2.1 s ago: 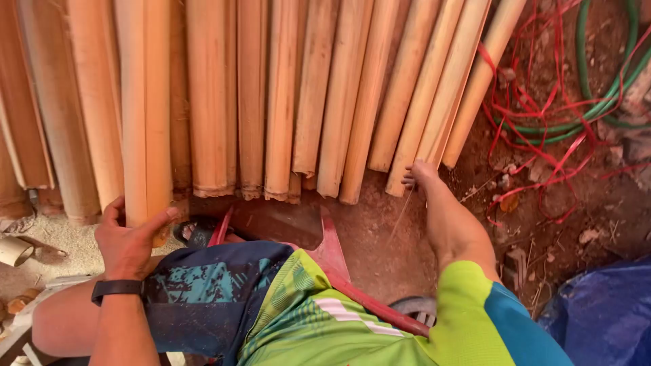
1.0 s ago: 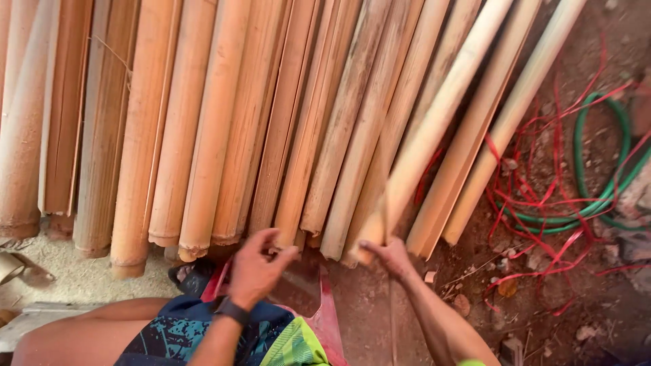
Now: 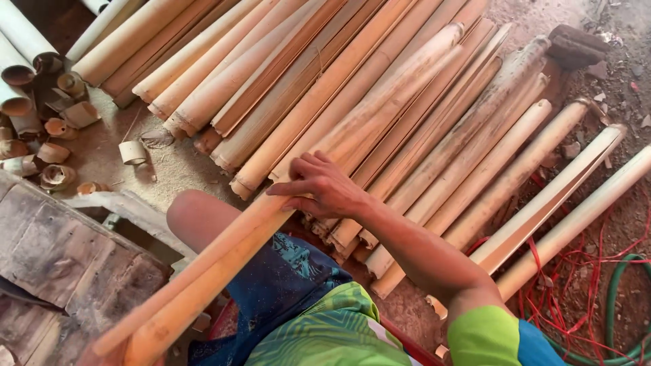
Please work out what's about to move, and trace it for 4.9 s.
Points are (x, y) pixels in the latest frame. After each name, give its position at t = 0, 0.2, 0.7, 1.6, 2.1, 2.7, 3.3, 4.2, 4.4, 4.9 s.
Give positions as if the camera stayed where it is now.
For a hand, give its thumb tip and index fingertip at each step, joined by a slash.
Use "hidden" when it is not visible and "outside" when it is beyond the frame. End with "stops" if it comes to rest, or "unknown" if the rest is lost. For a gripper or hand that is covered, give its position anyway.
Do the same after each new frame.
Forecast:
pale bamboo tube with dark streaks: (290, 193) (296, 185) (244, 198) (153, 162) (163, 158) (155, 163) (165, 161) (159, 154) (171, 142) (246, 125)
thin bamboo measuring stick: (275, 203) (280, 200) (214, 201) (121, 161) (132, 153) (128, 152) (140, 151) (129, 129) (144, 121) (196, 142)
left hand: (144, 341)/(123, 307) (140, 345)/(127, 318) outside outside/(7, 352) (14, 339)/(27, 341) outside/(18, 352) outside/(25, 345) (4, 344)/(28, 341) (2, 329)/(38, 325) outside
right hand: (286, 210)/(270, 190) (278, 214)/(265, 199) (266, 205)/(227, 182) (162, 182)/(121, 162) (167, 171)/(130, 141) (164, 182)/(131, 144) (173, 184)/(148, 148) (157, 169)/(164, 131) (156, 155)/(172, 121) (205, 161)/(219, 138)

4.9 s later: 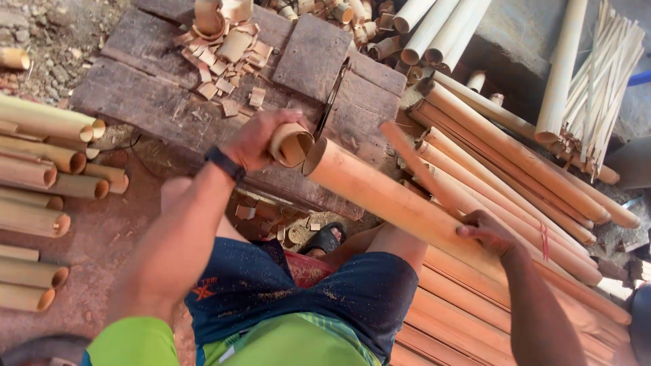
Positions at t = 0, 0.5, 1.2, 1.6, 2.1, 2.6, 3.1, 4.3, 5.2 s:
pale bamboo tube with dark streaks: (458, 234) (448, 237) (441, 253) (438, 246) (453, 248) (454, 246) (508, 257) (441, 223) (453, 188)
thin bamboo measuring stick: (463, 216) (464, 227) (462, 244) (459, 232) (468, 219) (462, 239) (487, 251) (452, 213) (469, 182)
short bamboo ring offcut: (291, 144) (291, 100) hidden hidden hidden hidden hidden hidden hidden
left hand: (294, 116)/(307, 130) (287, 59)/(302, 81) (285, 157)/(280, 181) (306, 222)/(324, 142) (347, 185)/(311, 132) (330, 163)/(307, 151) (367, 137)/(353, 111) (382, 161)/(361, 151) (310, 154)/(310, 122)
right hand: (457, 231)/(461, 228) (466, 249)/(460, 242) (456, 265)/(454, 244) (456, 248)/(457, 242) (492, 237)/(495, 216) (475, 248)/(479, 232) (591, 316)/(579, 302) (409, 229)/(423, 184) (431, 205)/(431, 166)

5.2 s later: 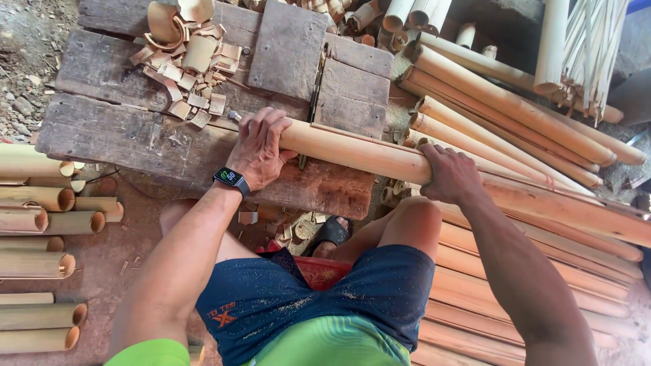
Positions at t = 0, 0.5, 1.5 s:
thin bamboo measuring stick: (463, 163) (475, 154) (464, 155)
left hand: (292, 153)/(288, 119) (287, 102)/(275, 111) (289, 111)/(278, 116)
right hand: (425, 191)/(422, 149) (422, 172)/(435, 146) (414, 186)/(436, 154)

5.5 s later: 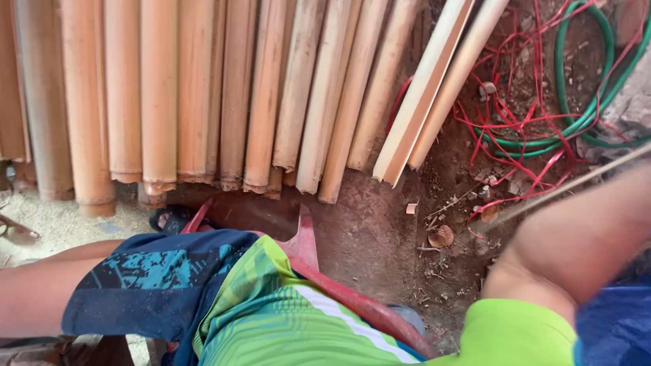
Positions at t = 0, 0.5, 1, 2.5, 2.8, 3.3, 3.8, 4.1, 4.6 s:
split bamboo tube: (425, 89) (433, 98) (424, 40) outside (79, 354) outside outside outside outside
thin bamboo measuring stick: (565, 186) (395, 184) (383, 84) outside (70, 363) outside outside outside outside
right hand: (601, 37)/(602, 56) (378, 183)/(396, 186) (364, 138)/(368, 145) outside outside outside outside outside outside

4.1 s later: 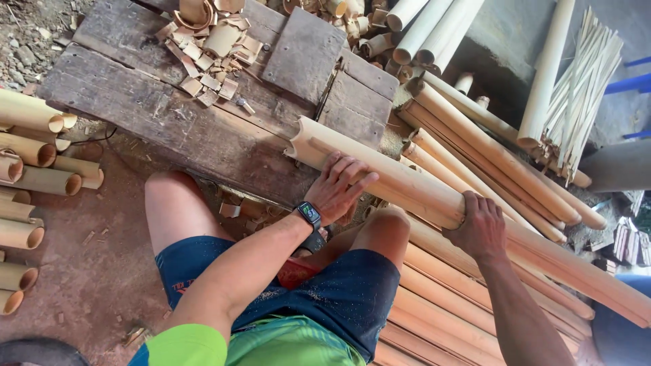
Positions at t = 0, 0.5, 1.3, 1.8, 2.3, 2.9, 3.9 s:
split bamboo tube: (463, 216) (464, 204) (462, 198) (463, 201) (462, 203) (469, 192) (465, 185)
thin bamboo measuring stick: (463, 213) (464, 204) (462, 197) (462, 191) (466, 186) (478, 179) (474, 174)
left hand: (358, 188)/(374, 173) (357, 176)/(380, 168) (353, 177)/(377, 157) (353, 175)/(376, 153) (366, 186)/(376, 154) (359, 154)/(376, 126) (362, 155)/(366, 124)
right hand: (443, 228)/(465, 193) (447, 220)/(469, 185) (448, 219)/(466, 179) (447, 223)/(461, 181) (458, 225)/(461, 183) (457, 210)/(470, 189) (453, 194)/(479, 195)

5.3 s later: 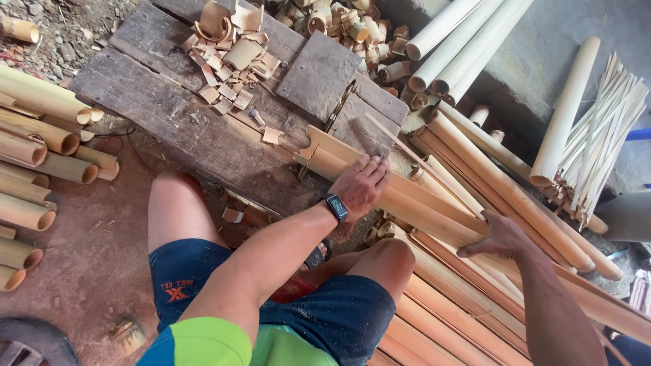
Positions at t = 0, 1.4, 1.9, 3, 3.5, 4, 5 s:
split bamboo tube: (468, 232) (402, 271) (429, 264) (431, 278) (476, 273) (473, 274) (465, 275)
thin bamboo measuring stick: (478, 217) (443, 218) (438, 281) (411, 271) (478, 266) (474, 276) (465, 301)
left hand: (376, 192)/(387, 163) (377, 245)/(386, 214) (325, 240)/(315, 220) (290, 226)/(272, 221) (353, 258)/(355, 246) (363, 285)/(368, 269) (354, 217)/(376, 192)
right hand: (461, 253)/(479, 215) (456, 262)/(451, 261) (459, 292)/(458, 273) (500, 293)/(501, 307) (482, 192)/(474, 179) (520, 287)/(561, 242) (466, 304)/(482, 260)

